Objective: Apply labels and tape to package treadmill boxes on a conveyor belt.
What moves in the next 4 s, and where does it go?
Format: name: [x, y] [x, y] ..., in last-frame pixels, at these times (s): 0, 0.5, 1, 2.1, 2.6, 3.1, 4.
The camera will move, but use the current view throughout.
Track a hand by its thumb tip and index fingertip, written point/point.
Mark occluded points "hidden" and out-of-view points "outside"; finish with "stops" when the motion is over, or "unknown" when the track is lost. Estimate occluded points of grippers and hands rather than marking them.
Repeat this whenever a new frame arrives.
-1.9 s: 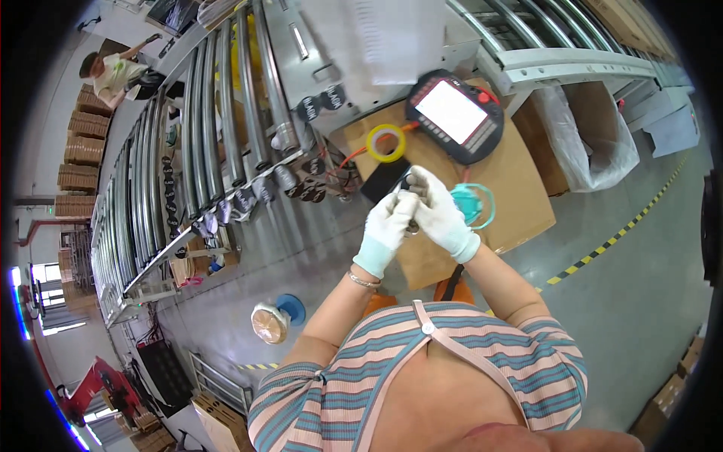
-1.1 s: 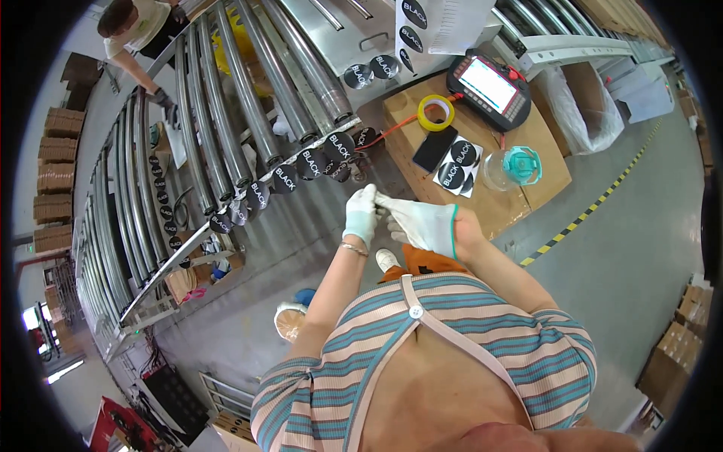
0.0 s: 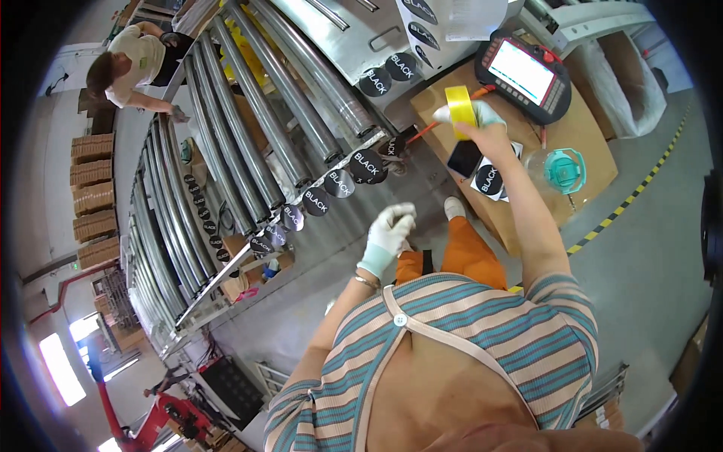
yellow tape roll: [460, 112] [358, 233] [320, 230] [319, 232] [302, 236] [300, 240] [309, 240]
left hand: [410, 218]/[412, 209] [330, 193]/[336, 170] [284, 189]/[283, 166] [306, 213]/[289, 194] [291, 204]/[261, 185] [291, 216]/[269, 197] [300, 214]/[282, 202]
right hand: [463, 123]/[466, 108] [377, 240]/[364, 231] [330, 216]/[329, 220] [329, 197]/[323, 209] [316, 218]/[304, 223] [299, 231]/[293, 225] [329, 241]/[308, 231]

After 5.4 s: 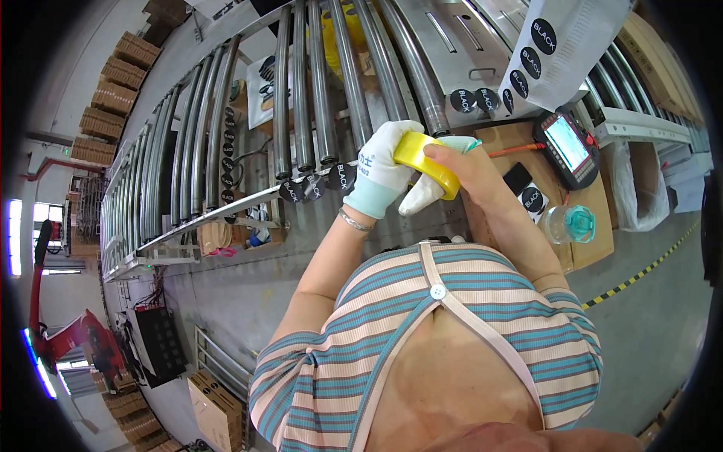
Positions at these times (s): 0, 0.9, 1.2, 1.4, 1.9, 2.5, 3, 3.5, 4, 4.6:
yellow tape roll: [427, 164] [433, 169] [418, 165] [418, 166] [422, 170] [424, 166] [412, 164] [414, 160] [414, 157] [425, 165]
left hand: [414, 154]/[415, 129] [423, 153]/[429, 129] [413, 148]/[408, 123] [393, 130]/[408, 126] [404, 138]/[418, 131] [417, 151]/[418, 128] [382, 124]/[403, 120] [395, 138]/[402, 131] [380, 122]/[394, 117] [408, 153]/[410, 124]
right hand: [430, 149]/[419, 155] [430, 154]/[416, 158] [434, 166]/[415, 159] [435, 162]/[414, 160] [428, 147]/[411, 158] [424, 154]/[411, 155] [427, 162]/[407, 157] [429, 151]/[412, 159] [434, 144]/[413, 148] [439, 155]/[417, 157]

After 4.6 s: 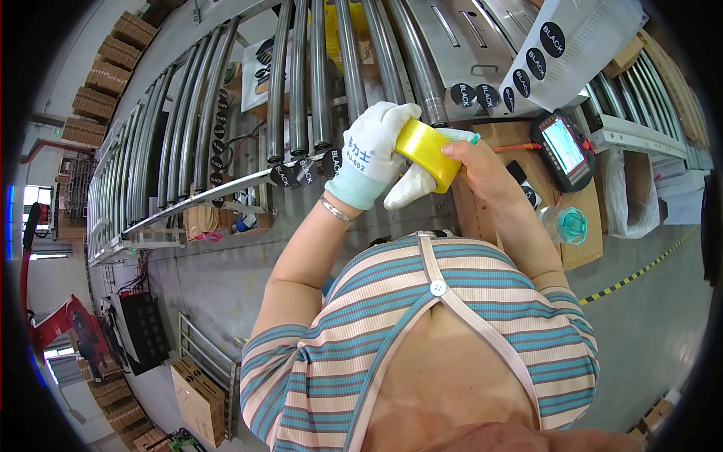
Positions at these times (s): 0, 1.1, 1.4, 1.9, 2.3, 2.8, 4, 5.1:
yellow tape roll: [428, 155] [416, 157] [419, 161] [425, 164] [416, 162] [413, 167] [410, 164] [403, 165]
left hand: [411, 141]/[416, 111] [406, 149]/[408, 119] [407, 149]/[409, 125] [421, 156]/[419, 127] [419, 154]/[405, 116] [408, 156]/[410, 127] [394, 151]/[397, 125] [400, 147]/[387, 115]
right hand: [443, 145]/[420, 146] [438, 153]/[414, 147] [422, 155]/[409, 154] [439, 160]/[420, 154] [432, 162]/[415, 161] [420, 183]/[410, 175] [424, 156]/[408, 161] [415, 162]/[398, 162]

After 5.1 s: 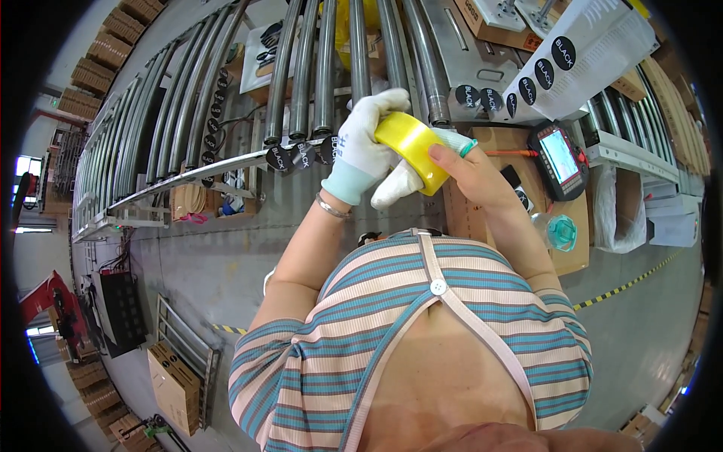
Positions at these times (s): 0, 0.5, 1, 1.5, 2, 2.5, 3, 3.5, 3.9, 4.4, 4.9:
yellow tape roll: [413, 151] [419, 148] [417, 147] [422, 141] [404, 132] [409, 135] [415, 137] [417, 136] [412, 138] [464, 90] hidden
left hand: [411, 134]/[402, 101] [414, 133]/[417, 108] [417, 132]/[416, 106] [418, 133]/[420, 102] [386, 103]/[400, 94] [395, 104]/[403, 92] [399, 108]/[406, 100] [412, 122]/[410, 88] [412, 126]/[391, 91] [396, 101]/[384, 78] [384, 124]/[377, 109]
right hand: [428, 149]/[409, 148] [428, 146]/[410, 144] [430, 151]/[411, 144] [421, 134]/[409, 130] [420, 144]/[403, 132] [419, 119]/[403, 123] [428, 136]/[409, 134] [425, 144]/[412, 135] [436, 180]/[416, 149] [462, 141]/[456, 111] unknown

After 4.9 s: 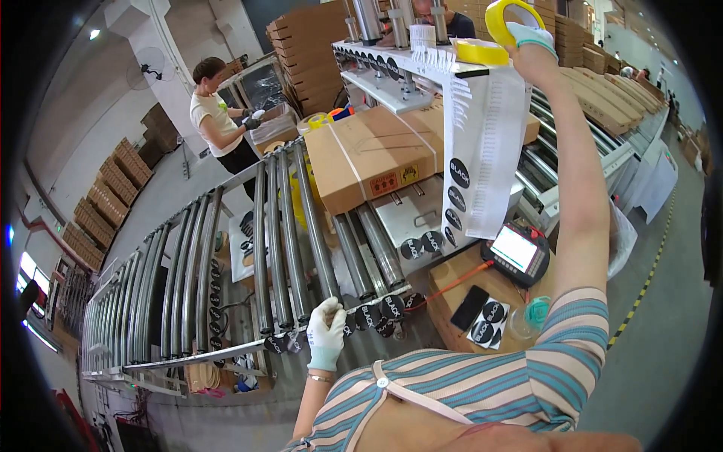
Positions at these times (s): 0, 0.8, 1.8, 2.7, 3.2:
yellow tape roll: [514, 23] [477, 42] hidden hidden hidden
left hand: [340, 311]/[332, 300] [385, 285]/[376, 276] [286, 393]/[282, 393] [223, 371]/[222, 362] [203, 348]/[207, 348]
right hand: [507, 45]/[507, 29] [420, 219]/[399, 202] [249, 349]/[242, 355] [165, 329]/[152, 347] [242, 315]/[249, 314]

